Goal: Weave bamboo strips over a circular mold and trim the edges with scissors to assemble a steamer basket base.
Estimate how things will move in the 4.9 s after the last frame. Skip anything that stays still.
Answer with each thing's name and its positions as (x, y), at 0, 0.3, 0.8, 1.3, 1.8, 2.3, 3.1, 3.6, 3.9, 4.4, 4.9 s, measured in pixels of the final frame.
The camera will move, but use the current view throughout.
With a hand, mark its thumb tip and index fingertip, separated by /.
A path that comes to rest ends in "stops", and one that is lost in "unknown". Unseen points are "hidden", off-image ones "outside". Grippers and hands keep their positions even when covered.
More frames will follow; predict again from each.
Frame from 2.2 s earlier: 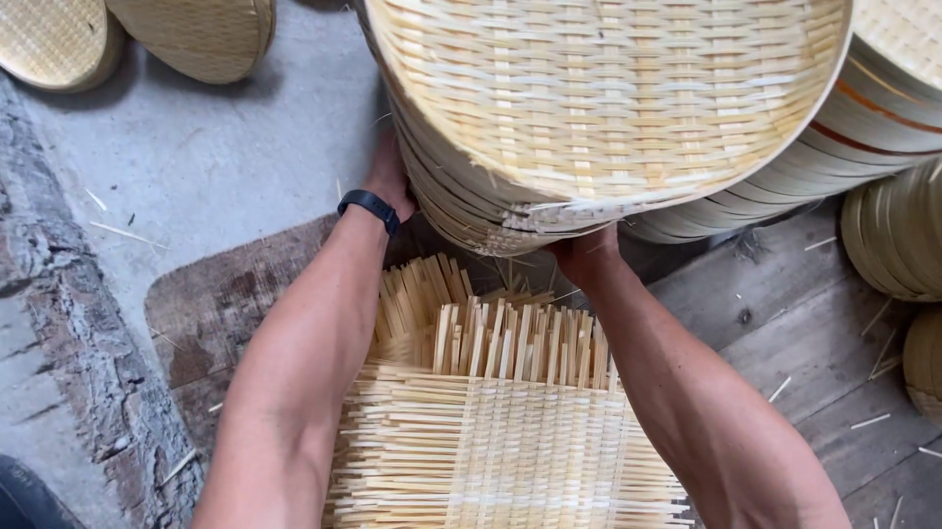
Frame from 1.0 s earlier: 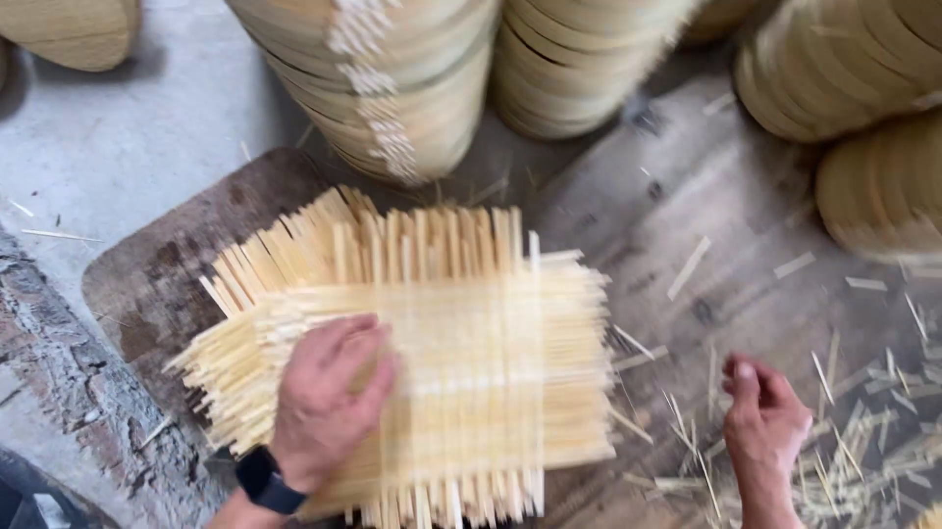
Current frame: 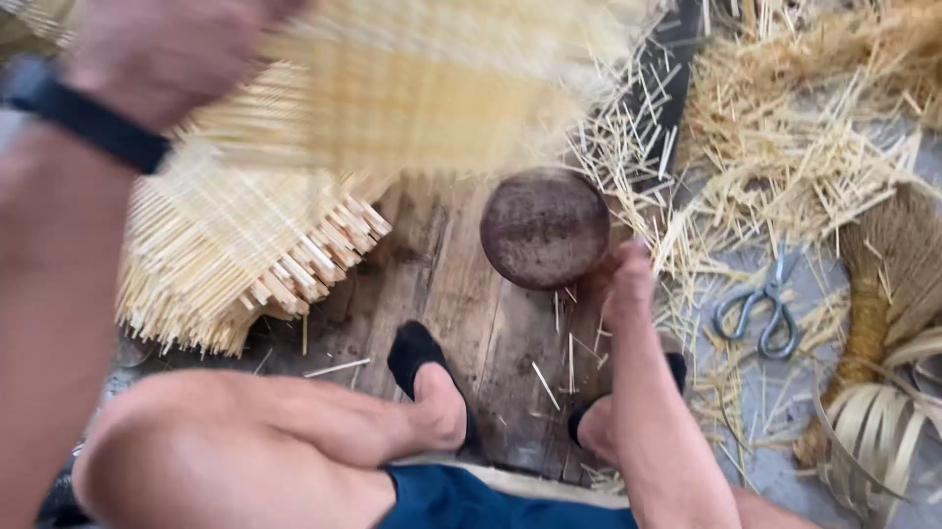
woven bamboo mat: (430, 224) (533, 238) (528, 227) (522, 227) (541, 214) stops
thin bamboo hoop: hidden hidden hidden hidden hidden hidden (556, 316) (550, 187) (557, 261) (526, 214) (527, 231)
right hand: (631, 238)/(609, 245) (623, 266)/(619, 258) (597, 253)/(643, 236) (548, 272)/(586, 251) (801, 417)/(844, 416) (715, 284)/(696, 279) (533, 241)/(533, 219) (659, 183)/(635, 187) (647, 216)/(620, 235) (617, 235)/(607, 213) (596, 242)/(603, 222)

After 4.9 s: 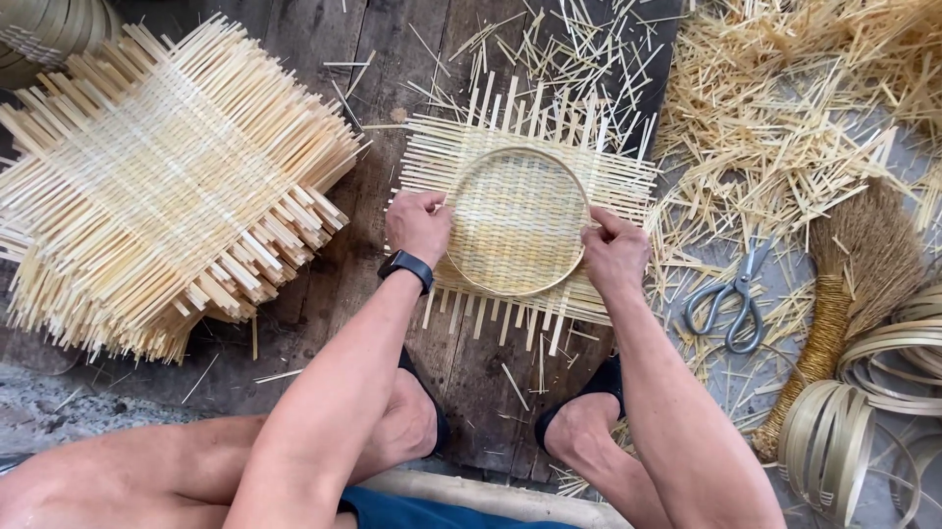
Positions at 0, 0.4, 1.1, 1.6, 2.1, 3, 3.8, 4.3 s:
woven bamboo mat: (523, 217) (523, 217) (523, 217) (520, 217) (534, 208) (519, 245) (569, 165) (543, 238)
round dark wooden mold: hidden hidden hidden hidden hidden hidden (539, 144) (526, 244)
thin bamboo hoop: (517, 220) (514, 217) (521, 217) (521, 237) (524, 229) (515, 250) (548, 172) (526, 245)
gray metal scissors: (737, 289) (737, 289) (737, 289) (737, 289) (737, 289) (737, 289) (737, 289) (705, 306)
left hand: (446, 207)/(444, 197) (447, 212)/(440, 206) (453, 218)/(443, 212) (496, 183)/(487, 164) (522, 169)/(523, 162) (501, 162)/(491, 191) (539, 225)/(533, 218) (558, 271)/(542, 201)
right hand: (589, 232)/(597, 210) (585, 237)/(593, 219) (590, 238)/(596, 231) (510, 273)/(533, 216) (467, 292)/(481, 241) (561, 181)/(541, 191) (709, 320)/(716, 319) (671, 331)/(680, 334)

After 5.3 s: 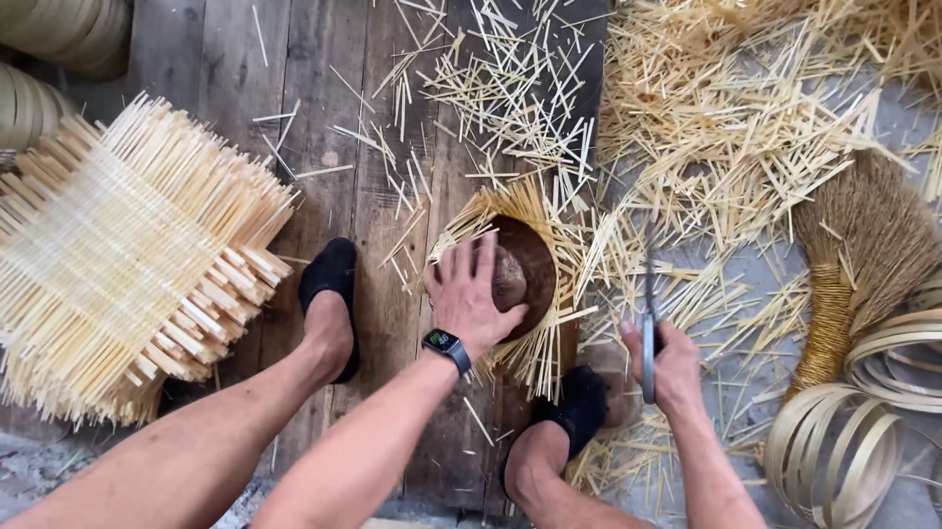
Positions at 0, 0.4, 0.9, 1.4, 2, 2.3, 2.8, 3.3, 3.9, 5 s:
woven bamboo mat: (503, 276) (510, 290) (511, 293) (512, 294) (508, 294) (504, 292) (496, 282) (501, 290) stops
round dark wooden mold: (503, 276) (513, 290) (514, 293) (516, 296) (511, 294) (507, 294) (496, 283) (501, 291) stops
thin bamboo hoop: (500, 279) (510, 292) (511, 295) (513, 297) (510, 295) (506, 294) (496, 285) (501, 292) stops
gray metal scissors: (649, 316) (606, 289) (612, 282) (617, 276) (601, 274) (600, 272) (602, 282) (586, 266) (593, 274) (581, 267)
left hand: (518, 319)/(498, 242) (528, 322)/(513, 244) (517, 333)/(532, 256) (540, 326)/(505, 250) (536, 320)/(528, 259) (526, 332)/(537, 268) (530, 312)/(490, 245) (515, 329)/(524, 259) (519, 324)/(518, 254) (520, 339)/(528, 270)
right hand: (618, 332)/(633, 345) (614, 312)/(637, 315) (616, 303)/(643, 300) (610, 305)/(649, 283) (614, 316)/(635, 277) (620, 301)/(637, 269) (606, 306)/(626, 306) (599, 290)/(627, 281) (616, 286)/(630, 279) (615, 296)/(618, 263)

